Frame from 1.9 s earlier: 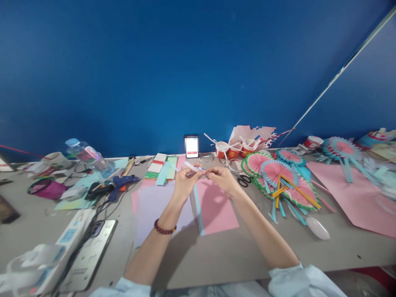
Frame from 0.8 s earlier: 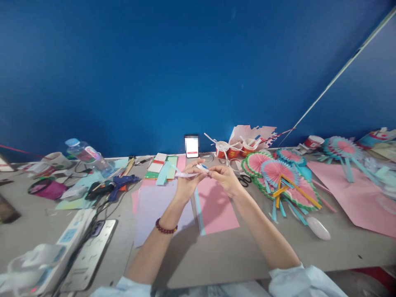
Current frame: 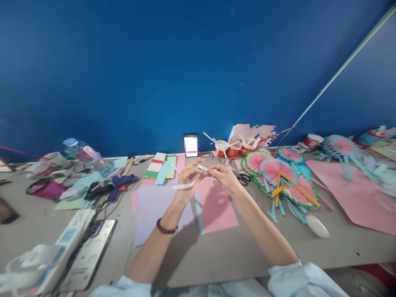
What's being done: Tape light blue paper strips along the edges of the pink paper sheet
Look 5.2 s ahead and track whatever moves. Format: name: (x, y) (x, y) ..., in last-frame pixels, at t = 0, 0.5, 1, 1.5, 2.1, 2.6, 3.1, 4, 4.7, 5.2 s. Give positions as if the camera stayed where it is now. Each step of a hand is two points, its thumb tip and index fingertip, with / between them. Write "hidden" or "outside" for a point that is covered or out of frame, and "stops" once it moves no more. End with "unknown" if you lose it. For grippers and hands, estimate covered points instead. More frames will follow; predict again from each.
lavender paper strip: (186, 186) (196, 193) (194, 170) (197, 168) (207, 173) (211, 180) (214, 173) (218, 172) (209, 166) (209, 167)
thin white tape roll: (203, 168) (215, 161) (215, 163) (216, 164) (214, 164) hidden hidden (215, 166) stops
left hand: (208, 174)/(207, 174) (222, 190)/(225, 191) (209, 174)/(209, 177) (213, 177)/(210, 175) (217, 191)/(214, 167) (217, 199)/(217, 179) (216, 201)/(216, 194) (217, 214)/(223, 192) (213, 176)/(215, 180) (212, 176)/(216, 180)
right hand: (208, 171)/(206, 171) (219, 160)/(219, 164) (223, 156)/(222, 164) (217, 158)/(222, 167) (213, 171)/(209, 172) (213, 162)/(210, 173) (212, 165)/(211, 168) (216, 161)/(218, 164) (213, 162)/(213, 172) (209, 167)/(211, 175)

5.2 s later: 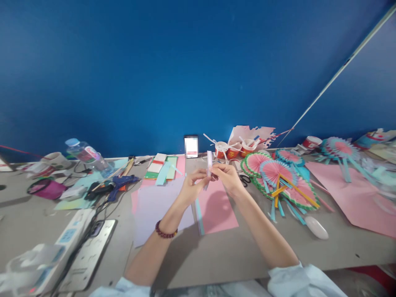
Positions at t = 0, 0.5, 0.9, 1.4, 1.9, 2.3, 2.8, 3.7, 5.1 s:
lavender paper strip: (209, 167) (211, 168) (211, 172) (213, 172) (216, 175) (219, 170) (208, 172) (208, 176) (208, 176)
left hand: (213, 176)/(216, 181) (213, 179)/(216, 183) (214, 179)/(217, 184) (214, 180)/(217, 185) (216, 183)/(219, 190) (215, 180)/(216, 184) (208, 173)/(209, 175) (208, 176)/(211, 179) (206, 177)/(211, 179)
right hand: (210, 168)/(211, 176) (210, 168)/(210, 173) (213, 164)/(212, 172) (213, 165)/(215, 171) (222, 159)/(222, 163) (228, 154)/(227, 152) (214, 168)/(209, 169) (212, 174)/(207, 177) (212, 174)/(208, 178)

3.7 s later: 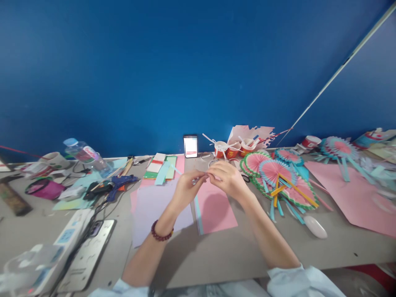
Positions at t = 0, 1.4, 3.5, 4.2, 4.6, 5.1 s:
lavender paper strip: (207, 176) (207, 176) (194, 171) (194, 172) (195, 171) (198, 174)
left hand: (207, 176)/(210, 179) (205, 177)/(210, 179) (198, 170)/(198, 170) (196, 168)/(194, 169) (196, 167)/(193, 169) (202, 173)/(198, 171)

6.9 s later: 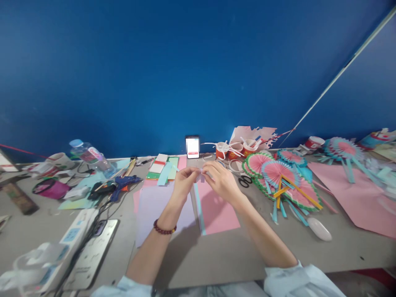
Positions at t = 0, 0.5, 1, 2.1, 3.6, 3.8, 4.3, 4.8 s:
lavender paper strip: (201, 174) (192, 166) (179, 167) (194, 170) (219, 188) (222, 200) (220, 202) (227, 218)
white tape backing strip: hidden (200, 173) (231, 165) (222, 145) hidden hidden hidden hidden
left hand: (200, 170)/(200, 173) (189, 163)/(187, 167) (177, 160)/(177, 163) (193, 167)/(192, 171) (204, 183)/(202, 187) (206, 187)/(206, 191) (217, 209)/(221, 213) (217, 209)/(222, 209)
right hand: (205, 174)/(202, 174) (209, 175)/(205, 178) (237, 168)/(236, 171) (227, 146)/(223, 146) (236, 180)/(219, 195) (242, 171)/(223, 207) (215, 177)/(210, 181) (219, 197)/(220, 224)

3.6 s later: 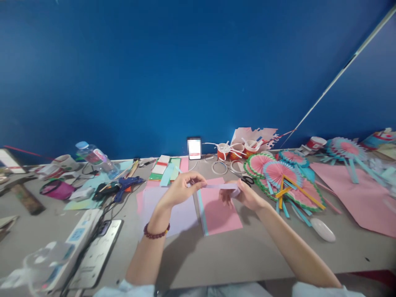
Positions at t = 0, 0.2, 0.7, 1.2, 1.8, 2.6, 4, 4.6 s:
lavender paper strip: (222, 187) (224, 199) (223, 201) (230, 216) (240, 206) (274, 218) (236, 197) (237, 200)
pink paper sheet with light blue edge: (220, 207) (220, 207) (220, 207) (220, 207) (220, 207) (230, 215) (238, 220) (238, 221)
left hand: (206, 182)/(205, 187) (208, 186)/(209, 190) (220, 207)/(224, 211) (219, 207)/(225, 208) (220, 210)/(223, 187) (231, 218)/(226, 200) (217, 212)/(220, 204) (217, 213)/(217, 203)
right hand: (238, 179)/(221, 194) (244, 170)/(226, 207) (217, 176)/(212, 180) (221, 196)/(222, 222) (234, 203)/(236, 206) (269, 191)/(269, 197) (213, 194)/(222, 199) (213, 194)/(221, 200)

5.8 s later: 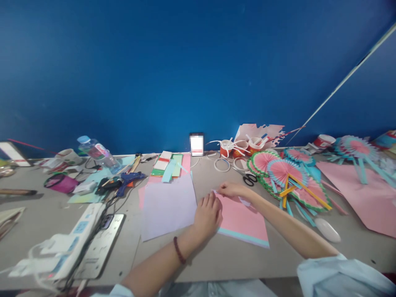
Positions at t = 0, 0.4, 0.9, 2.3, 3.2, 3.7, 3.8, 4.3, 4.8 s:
lavender paper strip: (240, 199) (240, 199) (240, 198) (244, 214) (244, 207) (241, 206) (242, 206) (240, 210) (240, 211)
left hand: (218, 211)/(219, 200) (218, 211)/(219, 200) (218, 211)/(219, 200) (214, 194)/(215, 198) (214, 198)/(212, 192) (214, 198)/(216, 194) (214, 197)/(215, 189) (216, 195)/(212, 185) (217, 194)/(215, 189)
right hand: (216, 192)/(223, 198) (217, 192)/(223, 197) (217, 192)/(223, 197) (219, 198)/(222, 205) (222, 186)/(222, 188) (221, 187)/(224, 192) (222, 186)/(224, 191) (219, 190)/(223, 194) (219, 189)/(222, 195)

